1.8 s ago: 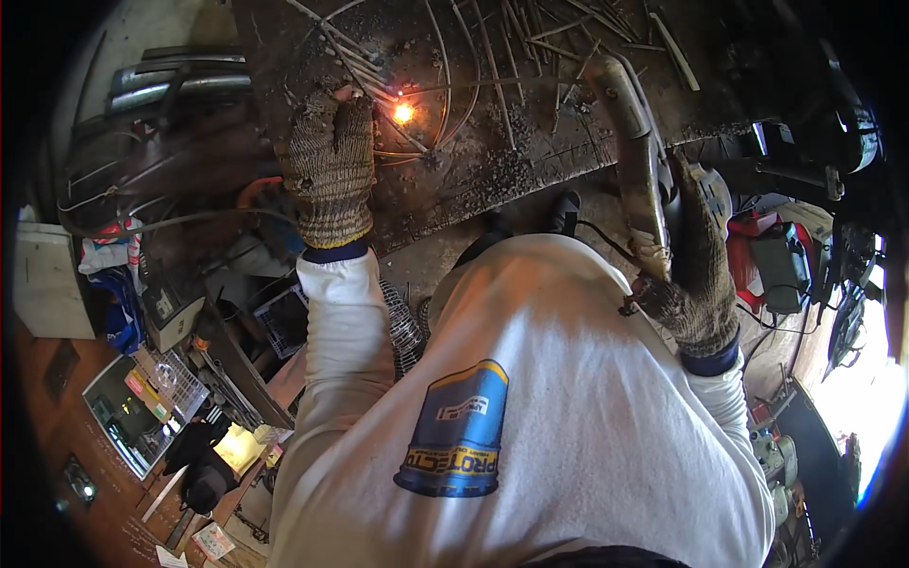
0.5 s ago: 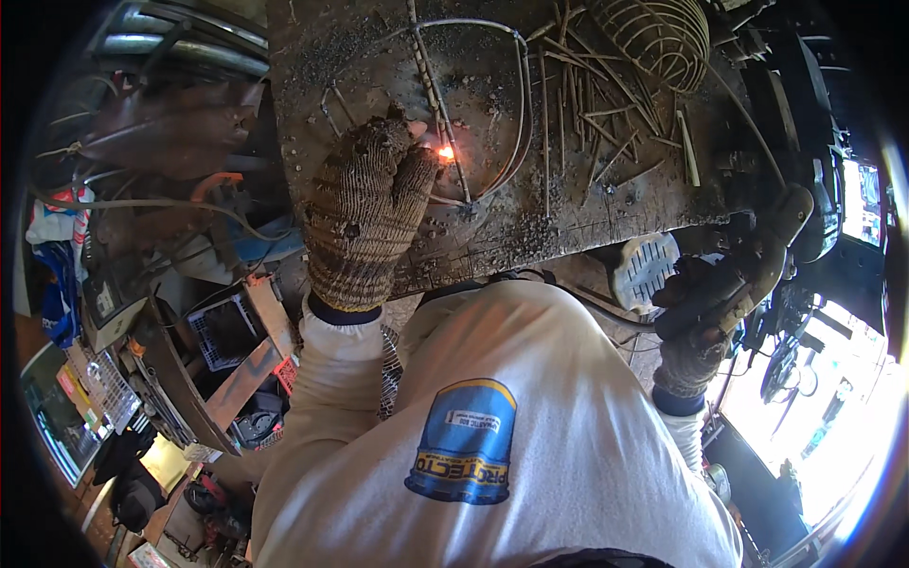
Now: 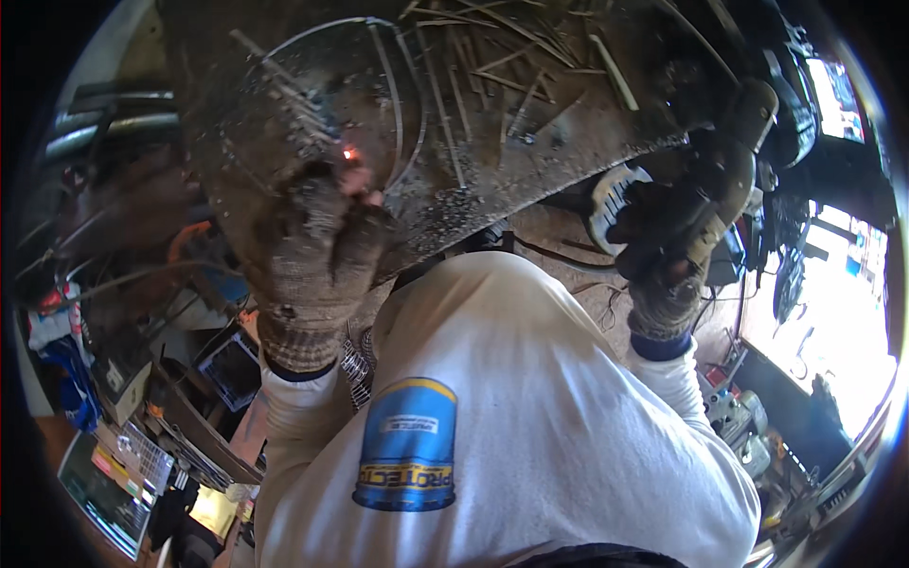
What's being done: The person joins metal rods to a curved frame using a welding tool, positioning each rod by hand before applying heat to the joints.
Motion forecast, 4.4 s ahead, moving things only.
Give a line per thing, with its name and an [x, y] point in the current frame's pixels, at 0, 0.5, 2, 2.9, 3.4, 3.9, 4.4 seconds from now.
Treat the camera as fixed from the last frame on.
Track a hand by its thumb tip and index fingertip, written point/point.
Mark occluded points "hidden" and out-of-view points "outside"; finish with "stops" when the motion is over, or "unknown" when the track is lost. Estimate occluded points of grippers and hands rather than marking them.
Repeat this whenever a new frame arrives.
welding electrode holder: [721, 185] [735, 198] [730, 196] [726, 190] [726, 185] [710, 183] [694, 200]
short metal rod: [503, 128] [503, 128] [503, 128] [502, 143] [514, 186] [302, 228] [327, 168]
left hand: [369, 199]/[366, 169] [508, 185]/[499, 152] [442, 208]/[429, 184] [479, 192]/[458, 174] [476, 236]/[463, 209] [259, 245]/[235, 237] [318, 169]/[303, 153]
right hand: [689, 274]/[682, 186] [710, 281]/[703, 202] [712, 273]/[699, 201] [710, 266]/[697, 195] [709, 263]/[691, 192] [691, 269]/[676, 191] [665, 292]/[661, 211]

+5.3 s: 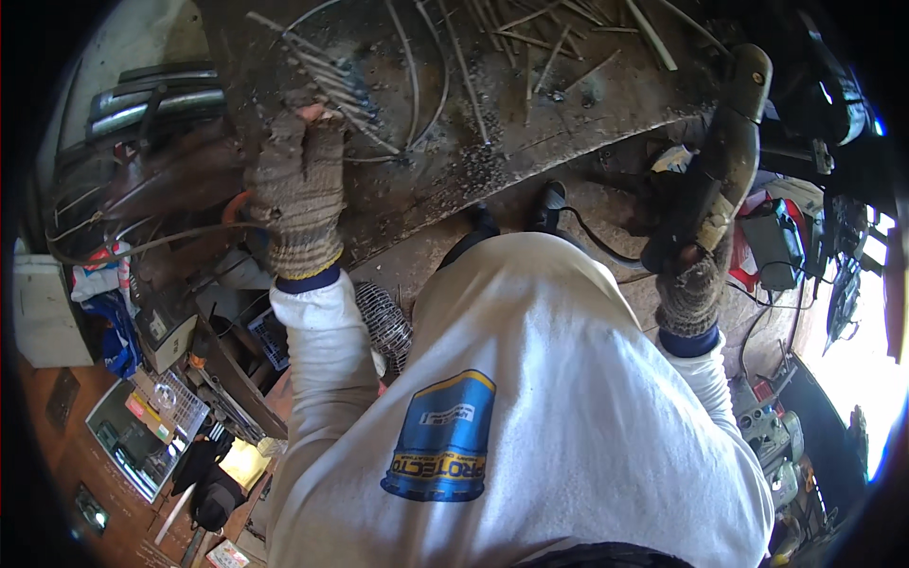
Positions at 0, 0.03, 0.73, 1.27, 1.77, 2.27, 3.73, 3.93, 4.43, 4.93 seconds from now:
welding electrode holder: [724, 153] [725, 154] [743, 161] [766, 164] [768, 163] [766, 156] [767, 156] [764, 151] [726, 129] [724, 141]
short metal rod: [341, 115] [343, 117] [479, 68] hidden hidden hidden [500, 95] stops
short metal rod: hidden hidden hidden hidden hidden hidden [567, 9] [509, 36] [299, 161] [344, 137]
left hand: [326, 119]/[316, 104] [326, 121]/[315, 108] [487, 116]/[476, 88] [518, 108]/[499, 77] [563, 112]/[562, 81] [543, 45]/[544, 11] [537, 8]/outside [456, 34]/[446, 7] [270, 179]/[254, 164] [337, 145]/[320, 129]
right hand: [693, 256]/[700, 170] [693, 255]/[698, 169] [715, 260]/[711, 165] [742, 250]/[732, 165] [748, 243]/[734, 169] [749, 237]/[732, 166] [746, 237]/[736, 168] [743, 238]/[731, 157] [708, 228]/[696, 153] [698, 234]/[692, 160]

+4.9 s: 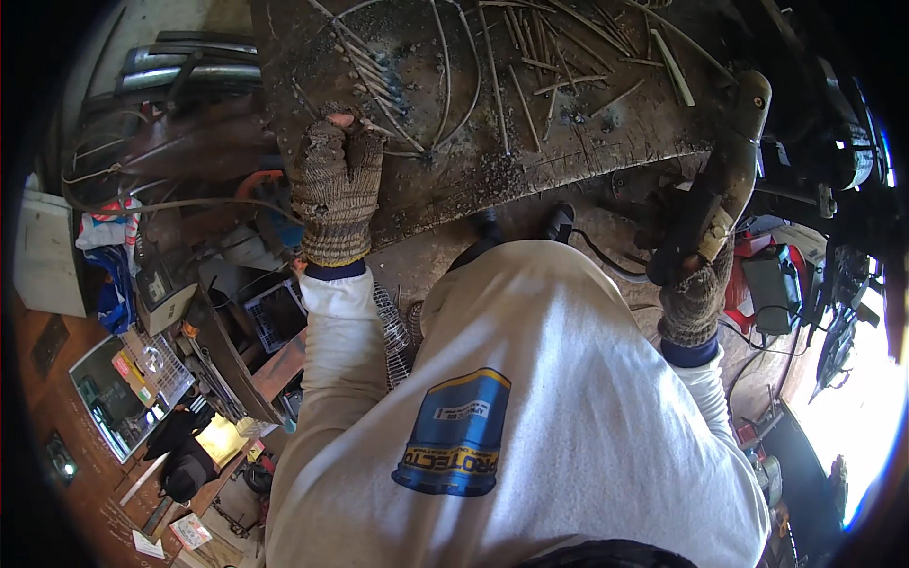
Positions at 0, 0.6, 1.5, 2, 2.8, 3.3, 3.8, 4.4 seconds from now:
welding electrode holder: [727, 173] [733, 171] [744, 177] [740, 177] [733, 179] [734, 178] [737, 179] [747, 180]
short metal rod: [374, 128] [359, 144] [351, 136] [347, 131] [378, 111] [379, 111] [383, 109] [508, 107]
left hand: [366, 135]/[352, 117] [324, 181]/[319, 170] [382, 184]/[373, 163] [325, 141]/[318, 124] [374, 118]/[361, 102] [374, 119]/[365, 104] [373, 117]/[363, 101] [485, 134]/[486, 106]
right hand: [695, 256]/[696, 189] [706, 261]/[702, 182] [711, 263]/[715, 193] [711, 265]/[712, 189] [704, 262]/[705, 191] [703, 262]/[706, 191] [702, 262]/[704, 188] [717, 263]/[720, 188]

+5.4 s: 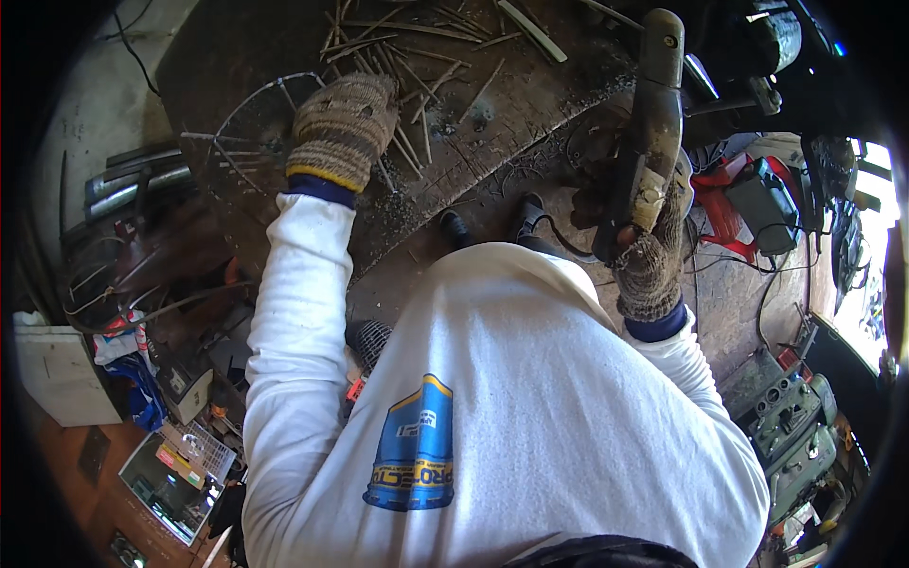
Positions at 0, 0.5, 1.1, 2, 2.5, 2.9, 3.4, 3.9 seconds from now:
welding electrode holder: [652, 131] [647, 131] [643, 126] [660, 137] [646, 127] [635, 114] [616, 115] [616, 114]
short metal rod: hidden hidden hidden [351, 83] [342, 174] [229, 236] [273, 202] [281, 199]
left hand: [386, 104]/[375, 88] [394, 90]/[373, 78] [395, 99]/[382, 93] [341, 115]/[337, 108] [311, 221]/[310, 200] [216, 282]/[208, 269] [275, 211]/[262, 200] [281, 209]/[268, 195]
right hand: [627, 230]/[626, 153] [630, 232]/[627, 149] [617, 225]/[627, 140] [617, 228]/[635, 150] [627, 233]/[633, 139] [621, 215]/[618, 148] [603, 216]/[598, 150] [600, 217]/[596, 140]

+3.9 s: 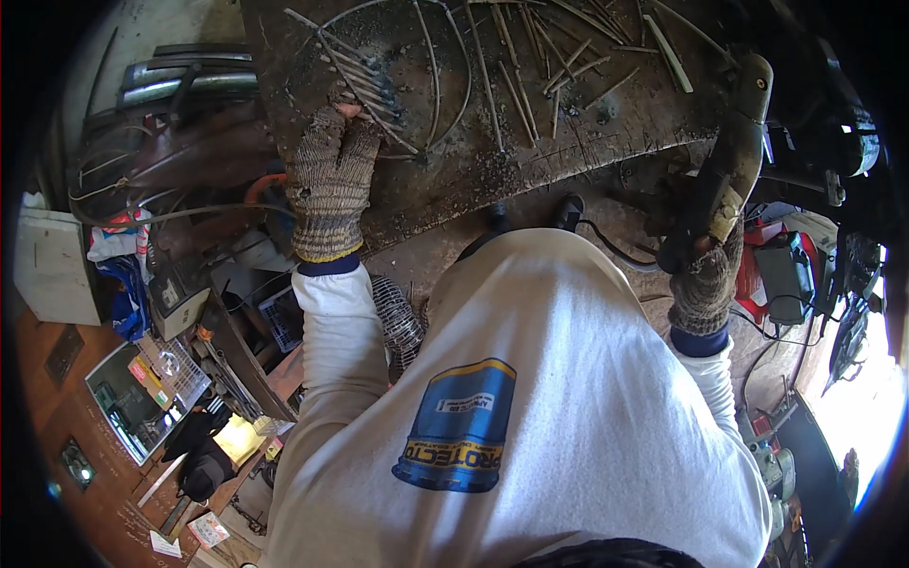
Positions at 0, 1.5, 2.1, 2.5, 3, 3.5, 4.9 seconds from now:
welding electrode holder: [734, 159] [733, 166] [733, 166] [732, 162] [731, 159] [729, 156] [707, 157]
right hand: [704, 239]/[703, 172] [702, 250]/[704, 186] [705, 252]/[702, 182] [704, 246]/[700, 180] [703, 244]/[701, 185] [701, 242]/[697, 181] [687, 261]/[688, 179]

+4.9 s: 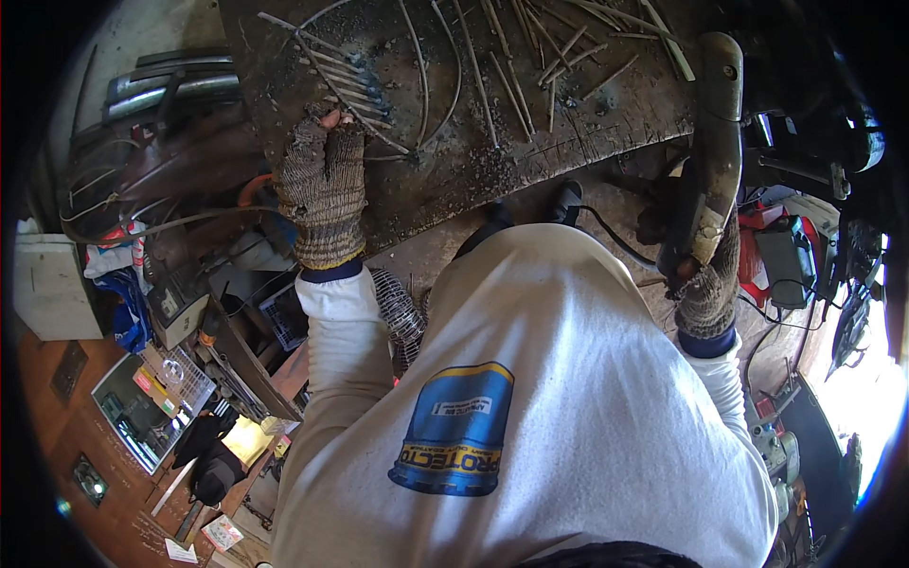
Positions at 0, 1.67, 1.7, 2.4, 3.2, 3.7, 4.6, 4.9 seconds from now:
welding electrode holder: [713, 153] [682, 157] [681, 157] [645, 170] [628, 182] [625, 182] [621, 182] [607, 185]
left hand: [340, 130]/[328, 109] [334, 134]/[327, 109] [330, 135]/[326, 108] [297, 130]/[317, 105] [353, 123]/[340, 114] [347, 125]/[339, 112] stops
right hand: [692, 265]/[691, 174] [664, 291]/[688, 173] [664, 291]/[687, 173] [634, 297]/[675, 176] [619, 312]/[668, 174] unknown

